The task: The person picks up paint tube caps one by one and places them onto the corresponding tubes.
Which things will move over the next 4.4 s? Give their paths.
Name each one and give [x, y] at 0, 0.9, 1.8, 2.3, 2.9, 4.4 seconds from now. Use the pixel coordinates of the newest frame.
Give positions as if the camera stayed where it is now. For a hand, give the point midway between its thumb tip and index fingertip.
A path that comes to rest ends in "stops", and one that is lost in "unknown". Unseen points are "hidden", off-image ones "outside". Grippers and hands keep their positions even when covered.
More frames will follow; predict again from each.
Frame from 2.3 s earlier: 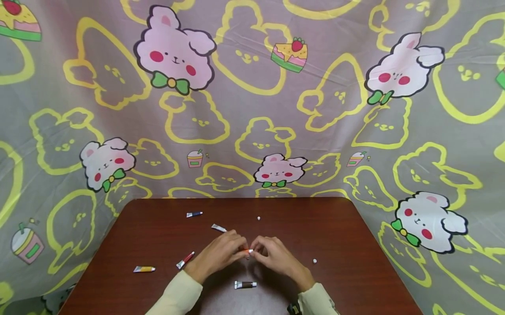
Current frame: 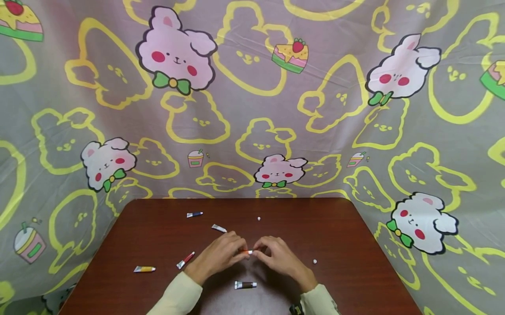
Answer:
orange paint tube: [244, 253] [239, 259] [233, 266] [230, 268] [227, 272] [224, 274]
small white cap: [250, 252] [246, 258] [239, 266] [236, 268] [234, 271] [230, 274]
left hand: [246, 255] [240, 261] [235, 268] [232, 270] [229, 274] [226, 276]
right hand: [252, 253] [269, 251] [282, 250] [287, 250] [294, 251] [311, 254]

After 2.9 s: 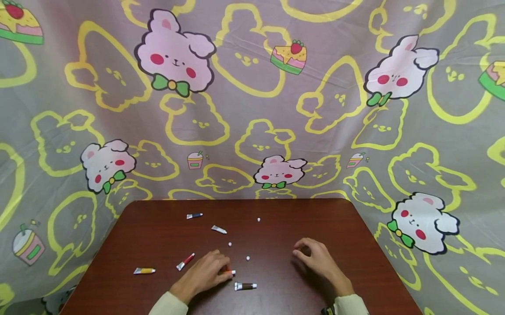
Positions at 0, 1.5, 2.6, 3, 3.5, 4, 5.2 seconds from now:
left hand: [229, 275] [226, 277] [216, 266] [205, 261] [195, 260] [190, 262] [190, 259]
right hand: [294, 252] [311, 255] [312, 264] [313, 265] [313, 264] [313, 263] [309, 255]

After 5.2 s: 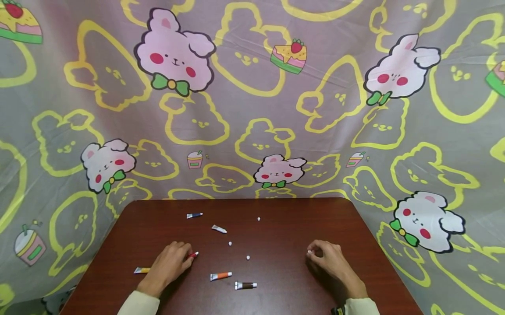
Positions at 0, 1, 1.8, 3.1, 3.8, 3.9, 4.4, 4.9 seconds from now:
red paint tube: [193, 255] [201, 254] [208, 253] [219, 253] [226, 253] [227, 253] [231, 254] [234, 254]
small white cap: [310, 252] [301, 249] [293, 247] [284, 247] [278, 247] [278, 247] [274, 247] [270, 249]
left hand: [190, 258] [200, 256] [207, 255] [218, 255] [225, 255] [226, 255] [229, 253] [231, 255]
right hand: [309, 254] [300, 250] [293, 249] [282, 249] [277, 250] [276, 250] [272, 250] [268, 251]

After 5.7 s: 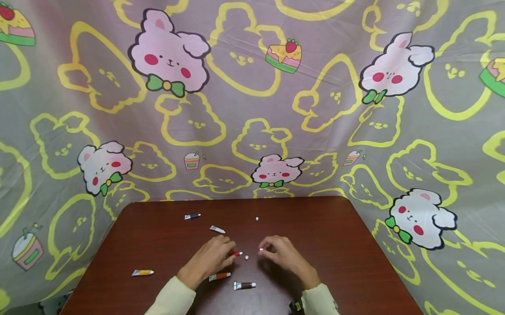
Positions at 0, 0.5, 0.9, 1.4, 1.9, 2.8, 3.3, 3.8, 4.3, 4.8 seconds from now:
small white cap: [261, 249] [256, 251] [252, 253] stops
left hand: [233, 255] [236, 255] [237, 255] [239, 256] [240, 256] stops
right hand: [259, 253] [254, 254] [250, 256] stops

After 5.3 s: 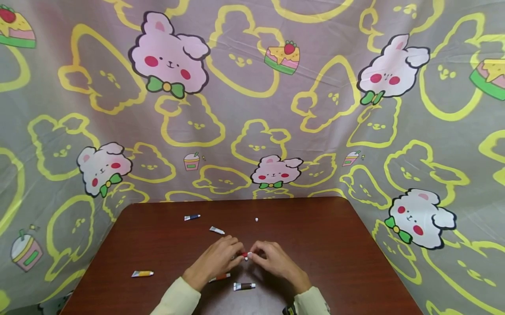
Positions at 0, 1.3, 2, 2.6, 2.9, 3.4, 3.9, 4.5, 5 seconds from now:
red paint tube: [244, 255] [244, 254] [240, 255] [236, 256] [234, 256] [228, 258] [224, 260] stops
small white cap: [249, 254] [250, 253] [245, 253] [242, 255] [239, 256] [234, 257] [230, 259] stops
left hand: [242, 257] [243, 256] [238, 257] [234, 258] [232, 258] [227, 260] [222, 262] stops

